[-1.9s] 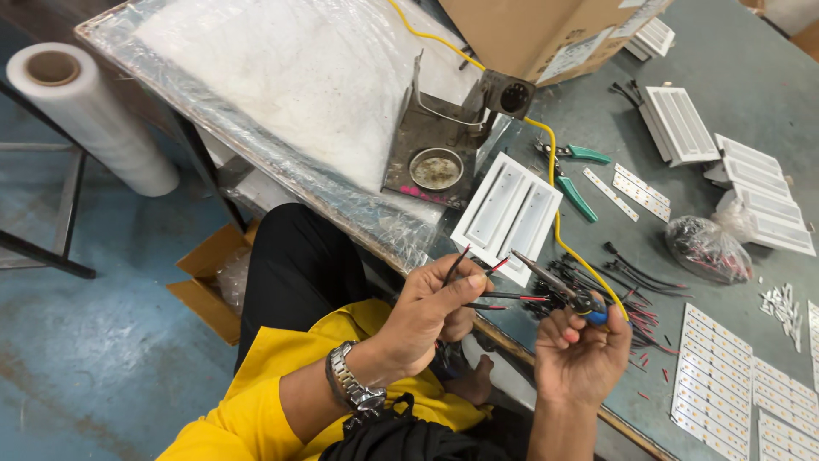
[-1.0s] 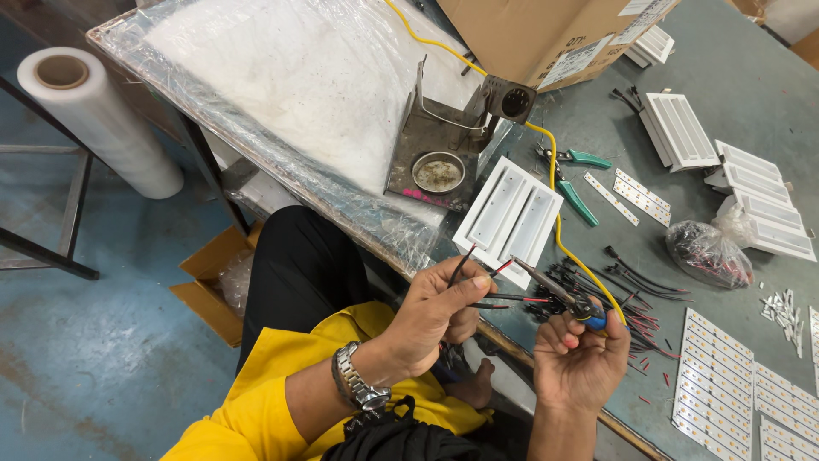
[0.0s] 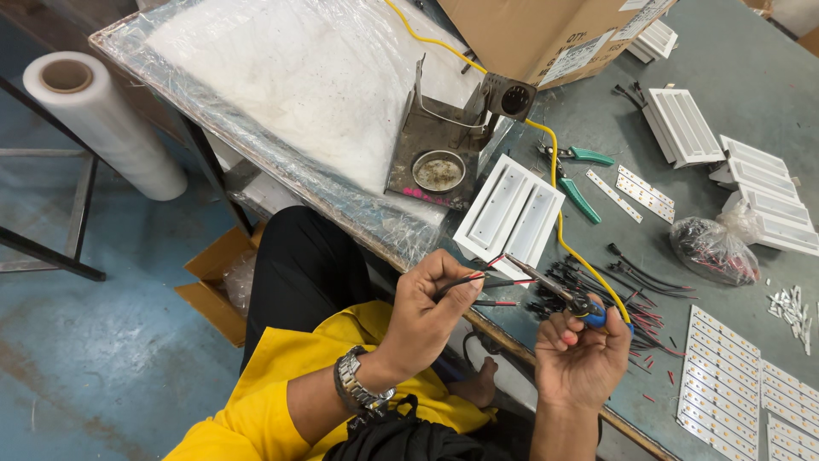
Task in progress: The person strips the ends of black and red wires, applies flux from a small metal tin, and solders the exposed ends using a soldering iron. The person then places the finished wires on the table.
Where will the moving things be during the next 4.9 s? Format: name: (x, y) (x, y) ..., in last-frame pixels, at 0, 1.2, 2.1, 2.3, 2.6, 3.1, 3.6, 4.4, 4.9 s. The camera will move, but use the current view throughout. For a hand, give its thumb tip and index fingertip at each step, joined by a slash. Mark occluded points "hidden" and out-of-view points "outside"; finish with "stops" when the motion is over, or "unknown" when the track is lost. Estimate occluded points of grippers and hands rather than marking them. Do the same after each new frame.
blue and yellow soldering iron: (584, 309) (583, 306) (568, 312) (564, 312) (565, 314) (563, 312) (564, 313) (567, 314) (573, 315)
bunch of black and red wires: (463, 284) (451, 272) (433, 276) (441, 281) (453, 283) (455, 281) (457, 281) (459, 281) (452, 273)
left hand: (475, 282)/(469, 290) (444, 273)/(453, 265) (423, 283)/(427, 292) (432, 287)/(434, 297) (445, 287)/(446, 298) (447, 286)/(447, 296) (450, 284)/(454, 293) (450, 280)/(457, 295) (445, 282)/(446, 290)
right hand: (618, 313)/(595, 303) (626, 313)/(595, 303) (607, 318)/(582, 305) (599, 318)/(575, 307) (596, 319)/(573, 307) (595, 317)/(574, 305) (594, 316)/(572, 306) (595, 317)/(575, 307) (601, 318)/(581, 306)

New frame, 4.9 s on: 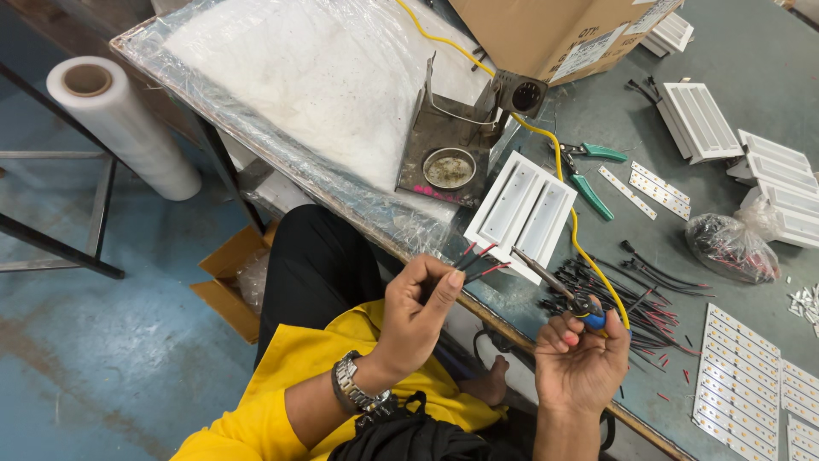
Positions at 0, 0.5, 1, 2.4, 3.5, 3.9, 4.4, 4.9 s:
blue and yellow soldering iron: (586, 312) (579, 311) stops
bunch of black and red wires: (462, 270) (443, 274) (446, 272) stops
left hand: (455, 279)/(456, 287) (450, 284)/(441, 288) (455, 284)/(443, 282) (463, 275)/(451, 273) (463, 273)/(450, 273) stops
right hand: (616, 315)/(594, 303) (618, 319)/(592, 304) (610, 313)/(585, 299) (598, 313)/(578, 301) stops

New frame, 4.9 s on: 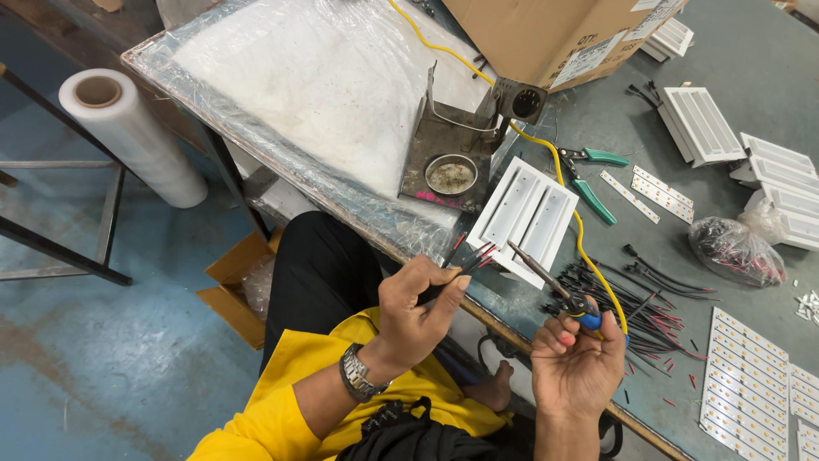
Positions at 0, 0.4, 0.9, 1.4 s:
blue and yellow soldering iron: (581, 314) (584, 311) (669, 211) (647, 151)
bunch of black and red wires: (454, 271) (450, 272) (431, 270) (377, 271)
left hand: (465, 279)/(450, 281) (460, 279)/(450, 283) (424, 264)/(421, 280) (370, 270)/(368, 285)
right hand: (610, 317)/(589, 306) (616, 319)/(594, 307) (713, 226)/(685, 214) (683, 164)/(662, 153)

